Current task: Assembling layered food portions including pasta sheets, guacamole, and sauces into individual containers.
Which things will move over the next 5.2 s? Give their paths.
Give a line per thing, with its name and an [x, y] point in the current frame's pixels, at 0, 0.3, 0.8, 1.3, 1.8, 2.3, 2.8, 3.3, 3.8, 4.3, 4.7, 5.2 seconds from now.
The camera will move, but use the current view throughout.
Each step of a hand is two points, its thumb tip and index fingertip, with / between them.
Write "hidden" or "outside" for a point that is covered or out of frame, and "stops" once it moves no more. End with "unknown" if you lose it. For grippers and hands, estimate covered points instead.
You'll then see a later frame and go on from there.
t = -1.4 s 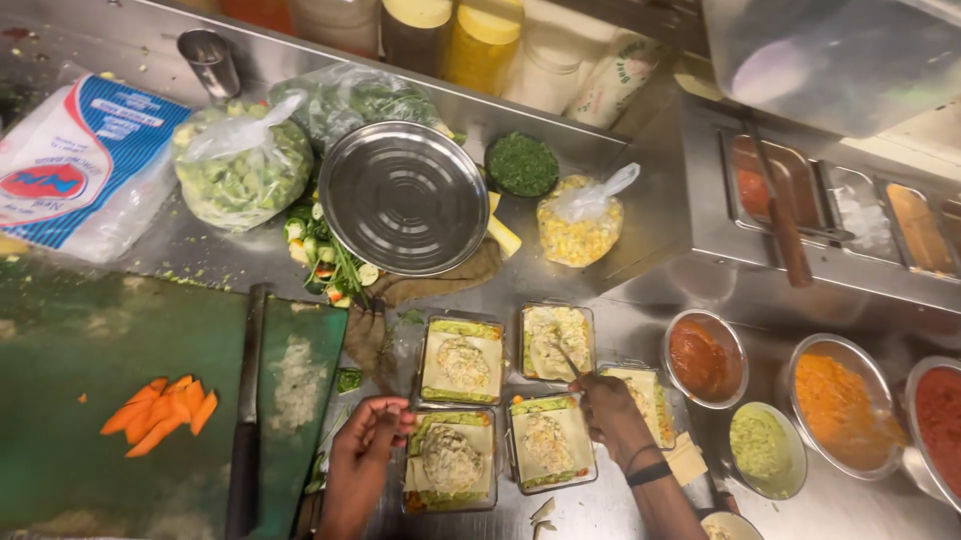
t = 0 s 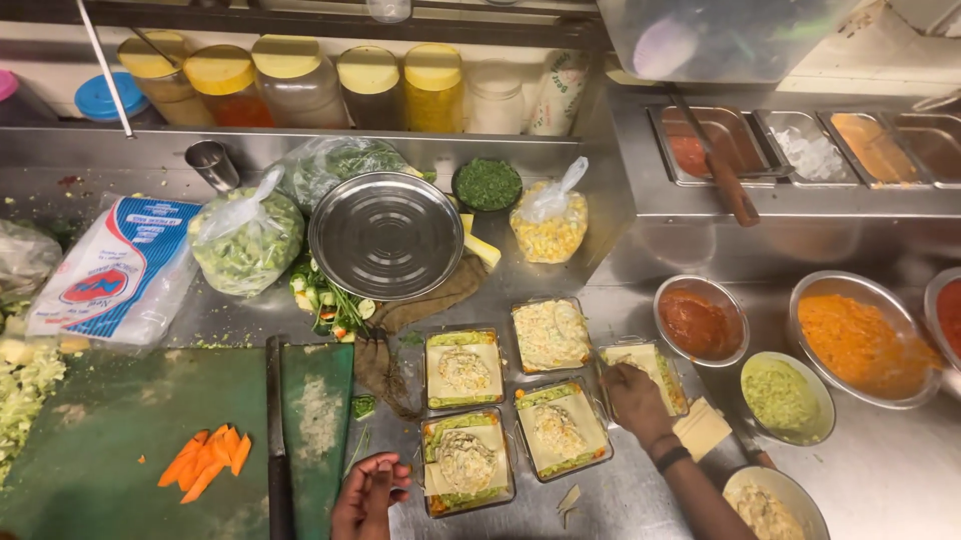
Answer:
metal spoon: [598, 364] [587, 365] [574, 406] [616, 369] [612, 361] [606, 339] [610, 343] [598, 366] [611, 353] [665, 394] [710, 410] [672, 414]
left hand: [383, 466]/[393, 460] [378, 467]/[388, 459] [389, 463]/[400, 458] [373, 468]/[382, 460] [377, 468]/[387, 460] [375, 466]/[387, 458] [385, 463]/[396, 455] [378, 470]/[387, 462] [370, 462]/[381, 454] [372, 441]/[393, 439] [393, 441]/[407, 431] [391, 462]/[397, 452]
right hand: [611, 371]/[606, 380] [602, 364]/[590, 377] [588, 395]/[582, 404] [637, 389]/[638, 378] [644, 379]/[640, 363] [625, 352]/[623, 353] [615, 339]/[612, 356] [619, 366]/[620, 382] [644, 354]/[642, 363] [697, 416]/[688, 416] [732, 435]/[725, 443] [703, 447]/[689, 450]

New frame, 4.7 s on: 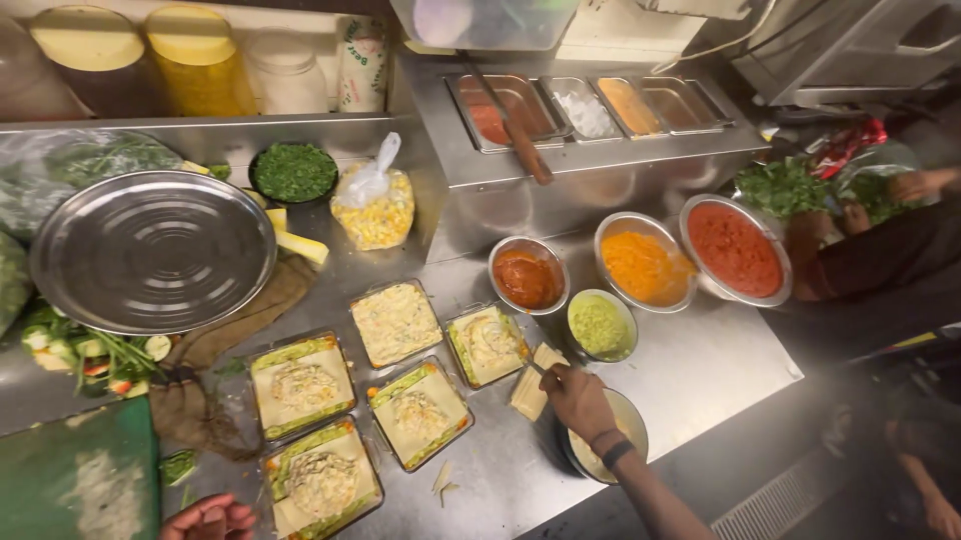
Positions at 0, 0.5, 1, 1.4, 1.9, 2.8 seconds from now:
metal spoon: [530, 361] [501, 374] [505, 360] [488, 364] [491, 368] [508, 373]
left hand: [217, 506]/[235, 486] [212, 538]/[218, 521] outside/[198, 523] [204, 533]/[211, 517] [197, 533]/[207, 519] outside
right hand: [549, 378]/[546, 386] [531, 396]/[521, 402] [531, 372]/[513, 377] [506, 375]/[495, 391] [518, 375]/[506, 387] [538, 379]/[531, 387]

